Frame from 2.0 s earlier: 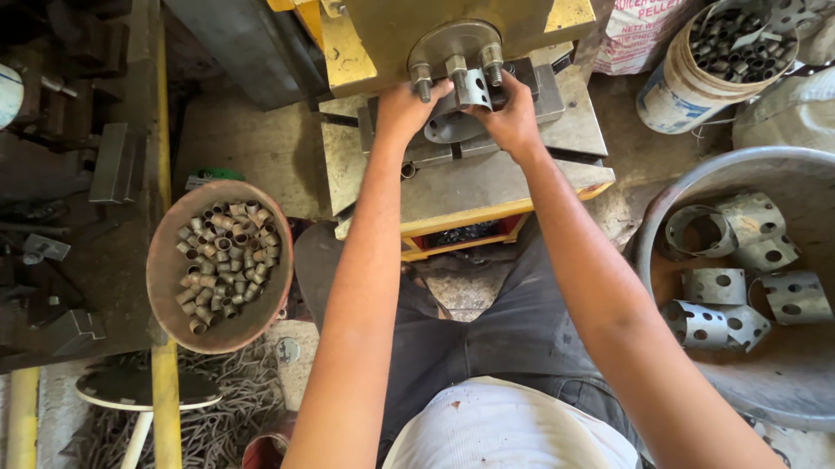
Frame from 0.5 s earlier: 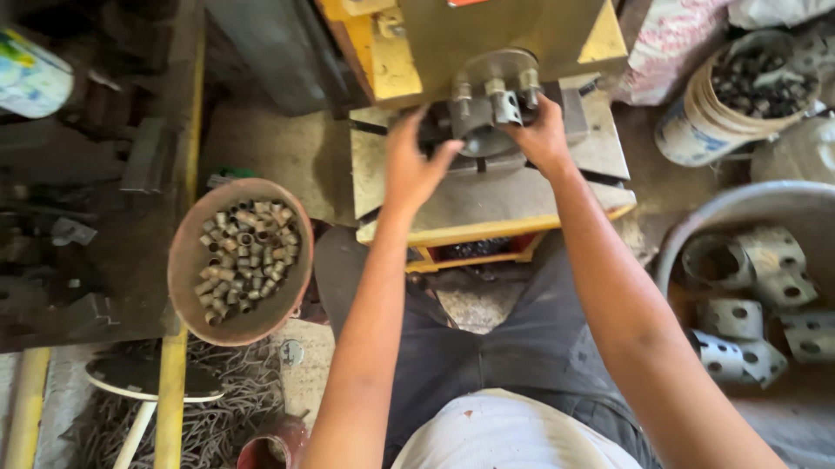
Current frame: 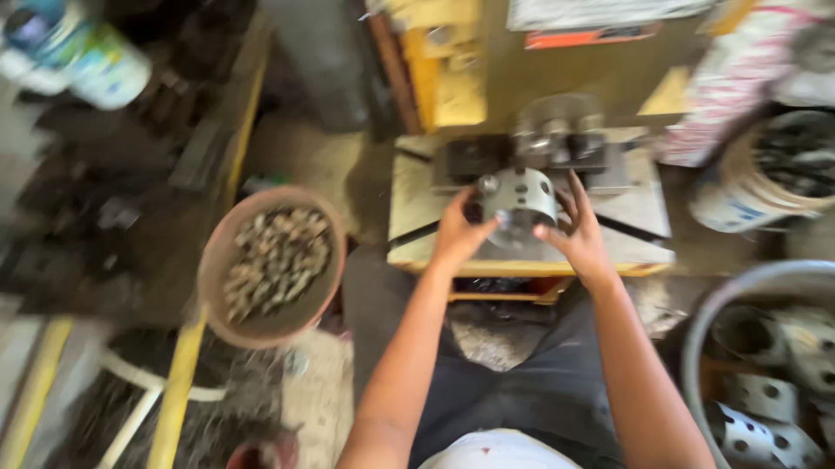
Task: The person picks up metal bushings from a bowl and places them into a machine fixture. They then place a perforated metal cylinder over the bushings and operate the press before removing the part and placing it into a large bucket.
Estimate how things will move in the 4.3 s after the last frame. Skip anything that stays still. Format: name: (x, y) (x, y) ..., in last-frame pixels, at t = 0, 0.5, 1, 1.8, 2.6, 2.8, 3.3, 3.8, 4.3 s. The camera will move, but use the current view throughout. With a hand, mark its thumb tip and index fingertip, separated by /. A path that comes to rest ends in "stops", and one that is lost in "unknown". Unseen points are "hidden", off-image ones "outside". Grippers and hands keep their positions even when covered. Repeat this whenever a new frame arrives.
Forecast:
perforated metal cylinder: (518, 206) (445, 286) (527, 201) (534, 162) stops
small metal bushing: (488, 185) (410, 282) hidden hidden hidden hidden hidden hidden hidden
small metal bushing: hidden hidden (310, 262) (497, 150) hidden hidden hidden hidden hidden
left hand: (501, 220)/(480, 188) (309, 272)/(295, 263) (324, 258)/(304, 252) (528, 147)/(508, 147) (530, 144)/(509, 151) (529, 144)/(504, 154) (530, 142)/(507, 151) (498, 139)/(493, 133) (458, 152)/(453, 136)
right hand: (535, 231)/(569, 174) (457, 297)/(459, 258) (530, 224)/(558, 183) (530, 171)/(552, 144) (540, 168)/(559, 148) (544, 168)/(563, 151) (544, 163)/(559, 146) (544, 161)/(561, 144) (546, 166)/(560, 153)

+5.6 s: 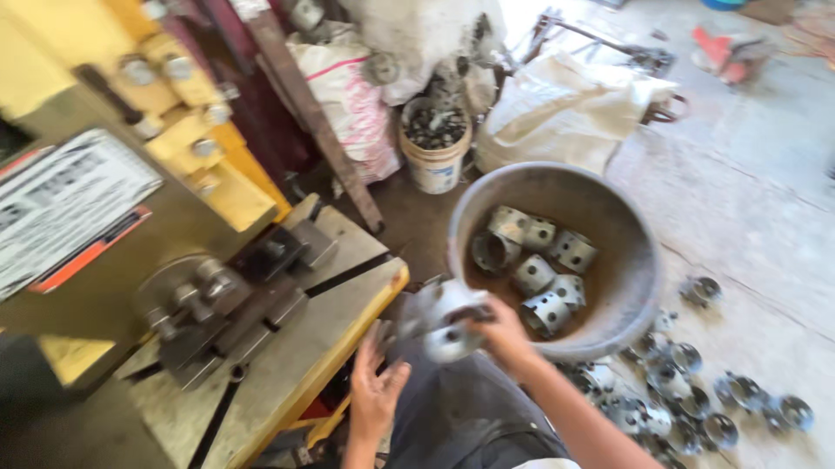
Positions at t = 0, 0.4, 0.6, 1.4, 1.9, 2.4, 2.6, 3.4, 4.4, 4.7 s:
perforated metal cylinder: (446, 322) (729, 330) (752, 371) hidden hidden hidden hidden hidden hidden hidden
perforated metal cylinder: (544, 313) (544, 313) (544, 313) (559, 301) (579, 286) (292, 425) outside (275, 451) (254, 295) (257, 290)
small metal bushing: hidden hidden hidden hidden hidden hidden hidden hidden (218, 448) (231, 340)
left hand: (408, 369)/(380, 328) (475, 388)/(468, 345) (488, 380)/(485, 342) (423, 380)/(414, 351) (417, 394)/(398, 363) (337, 432)/(288, 405) (313, 454)/(306, 453) outside (219, 452)/(216, 445) (242, 341)/(222, 338)
right hand: (471, 328)/(466, 308) (729, 346)/(713, 337) (760, 382)/(721, 380) (556, 316)/(567, 279) (567, 259)/(567, 253) (385, 390)/(362, 356) outside/(305, 428) (342, 407)/(323, 369) (287, 286)/(276, 249) (278, 281)/(272, 253)

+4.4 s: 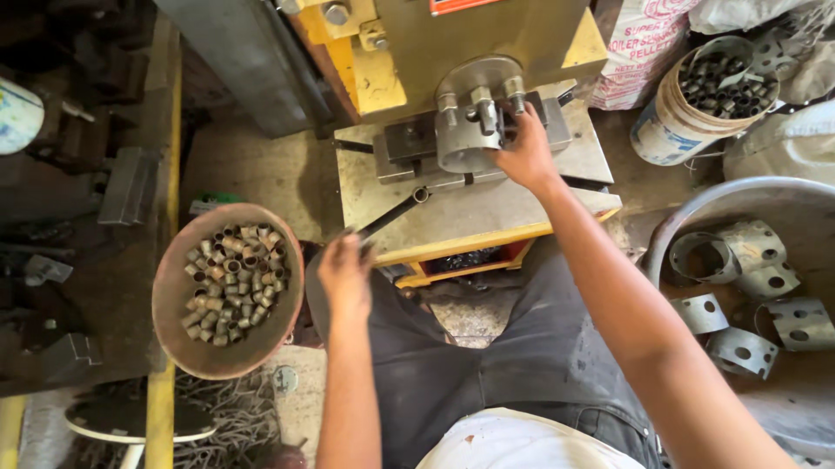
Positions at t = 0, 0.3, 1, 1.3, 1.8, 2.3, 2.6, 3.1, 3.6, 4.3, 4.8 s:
perforated metal cylinder: (468, 137) (475, 134) (489, 130) (481, 140) (487, 138) (484, 134) (487, 132) (487, 132) (485, 134) (478, 149) (488, 222)
small metal bushing: (350, 237) (421, 162) hidden hidden hidden hidden hidden hidden hidden hidden hidden
left hand: (350, 241)/(348, 233) (430, 170)/(413, 155) (465, 109)/(449, 112) (462, 119)/(433, 115) (472, 113)/(454, 105) (470, 112)/(447, 109) (470, 110)/(451, 108) (410, 141)/(389, 110) (421, 158)/(398, 112) (457, 163)/(428, 129) (405, 238)/(389, 211)
right hand: (484, 148)/(500, 107) (482, 138)/(495, 107) (481, 142)/(504, 96) (480, 144)/(502, 98) (478, 144)/(500, 101) (476, 140)/(505, 94) (478, 137)/(502, 95) (480, 137)/(501, 93) (482, 137)/(506, 96) (483, 153)/(505, 114) (497, 229)/(498, 200)

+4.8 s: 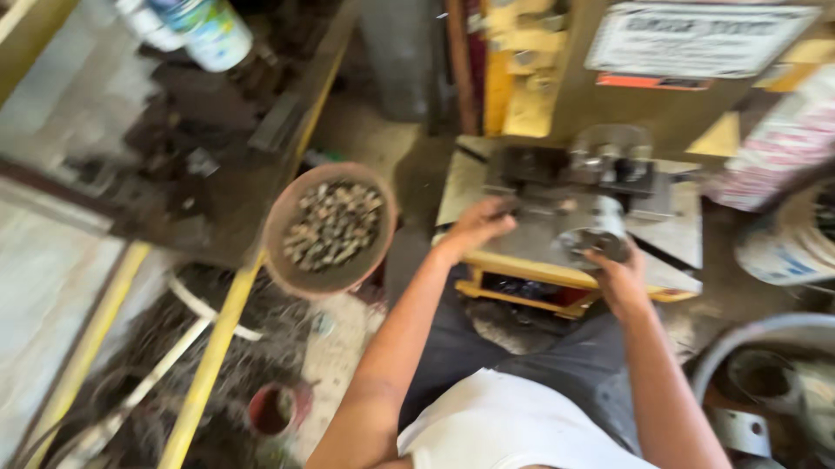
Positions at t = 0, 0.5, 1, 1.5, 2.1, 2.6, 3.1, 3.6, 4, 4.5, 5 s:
perforated metal cylinder: (594, 229) (584, 232) (592, 201) (598, 186) (595, 187) (593, 188) (598, 186) (601, 184) (598, 186) (604, 189) (540, 237)
small metal bushing: hidden hidden (407, 220) (564, 167) hidden hidden hidden hidden hidden hidden (511, 218)
left hand: (504, 223)/(497, 197) (373, 241)/(368, 222) (421, 221)/(407, 209) (595, 173)/(578, 158) (593, 168)/(572, 161) (592, 170)/(577, 151) (564, 191)/(565, 151) (569, 191)/(564, 151) (570, 190)/(567, 152) (580, 195)/(575, 148) (470, 233)/(459, 212)
right hand: (585, 253)/(597, 230) (578, 256)/(603, 232) (596, 223)/(632, 190) (605, 195)/(628, 174) (608, 196)/(631, 168) (603, 194)/(633, 169) (610, 195)/(630, 174) (613, 193)/(630, 173) (615, 195)/(631, 176) (614, 194)/(634, 169) (549, 262)/(566, 229)

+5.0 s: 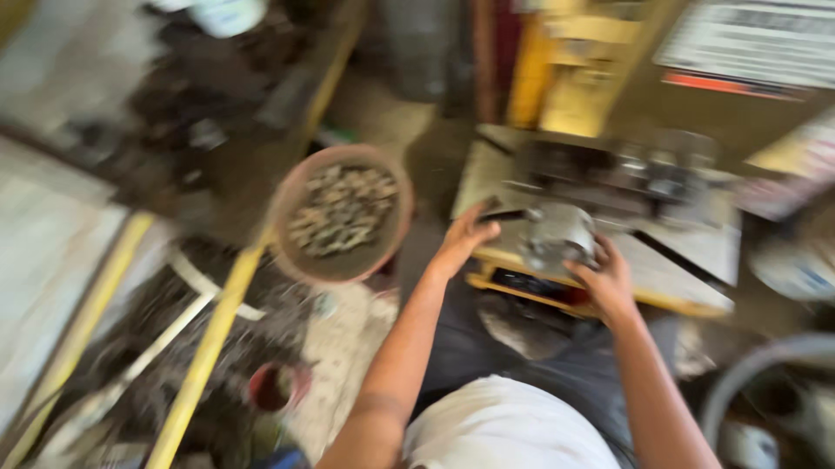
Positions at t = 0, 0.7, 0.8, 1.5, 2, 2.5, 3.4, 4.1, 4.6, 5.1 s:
perforated metal cylinder: (561, 237) (576, 255) (607, 235) (634, 198) (636, 200) (632, 200) (643, 198) (640, 198) (635, 199) (619, 232)
small metal bushing: (534, 215) (552, 229) (579, 212) hidden hidden hidden hidden hidden hidden hidden
small metal bushing: hidden hidden (375, 233) (583, 187) hidden hidden hidden hidden hidden (621, 205)
left hand: (489, 227)/(478, 204) (371, 237)/(367, 231) (379, 233)/(375, 221) (605, 199)/(589, 181) (632, 179)/(621, 169) (622, 179)/(607, 174) (626, 205)/(620, 151) (624, 203)/(619, 153) (621, 203)/(616, 155) (589, 248)/(589, 170)
right hand: (569, 264)/(588, 231) (585, 280)/(610, 245) (610, 264)/(645, 227) (647, 212)/(672, 190) (642, 211)/(669, 184) (648, 206)/(683, 184) (656, 208)/(679, 188) (649, 206)/(674, 192) (647, 206)/(671, 192) (604, 262)/(649, 212)

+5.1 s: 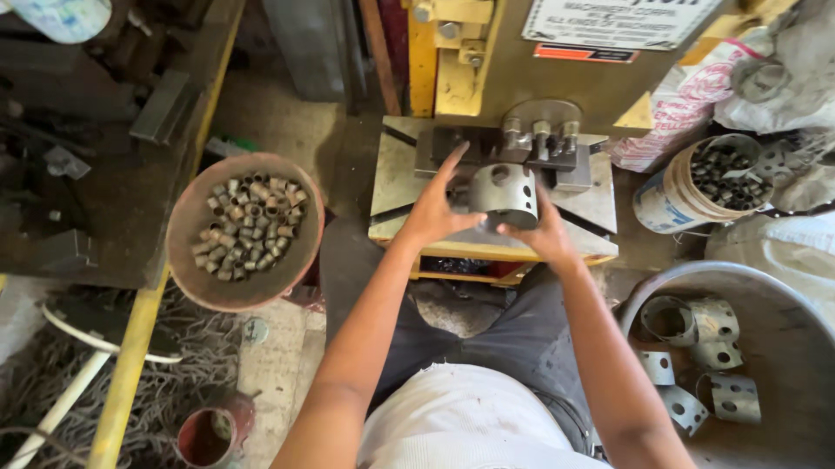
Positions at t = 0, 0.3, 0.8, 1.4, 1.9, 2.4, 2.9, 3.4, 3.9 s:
perforated metal cylinder: (504, 198) (463, 223) (404, 258) (446, 270) (467, 252) (517, 168) stops
small metal bushing: (500, 173) (434, 202) (358, 260) (410, 255) (432, 237) hidden hidden hidden hidden
small metal bushing: hidden hidden hidden hidden (305, 244) (475, 162) hidden hidden hidden
left hand: (480, 218)/(463, 147) (430, 248)/(424, 202) (381, 266)/(375, 233) (292, 275)/(282, 253) (319, 243)/(305, 236) (486, 174)/(470, 150) (520, 152)/(501, 151) (507, 147)/(493, 146) (512, 148)/(501, 141)
right hand: (499, 228)/(527, 175) (466, 254)/(492, 203) (438, 281)/(401, 270) (454, 289)/(472, 249) (475, 273)/(497, 229) (524, 176)/(549, 154) (528, 177)/(552, 152) (528, 174)/(549, 159) (530, 168)/(549, 156)

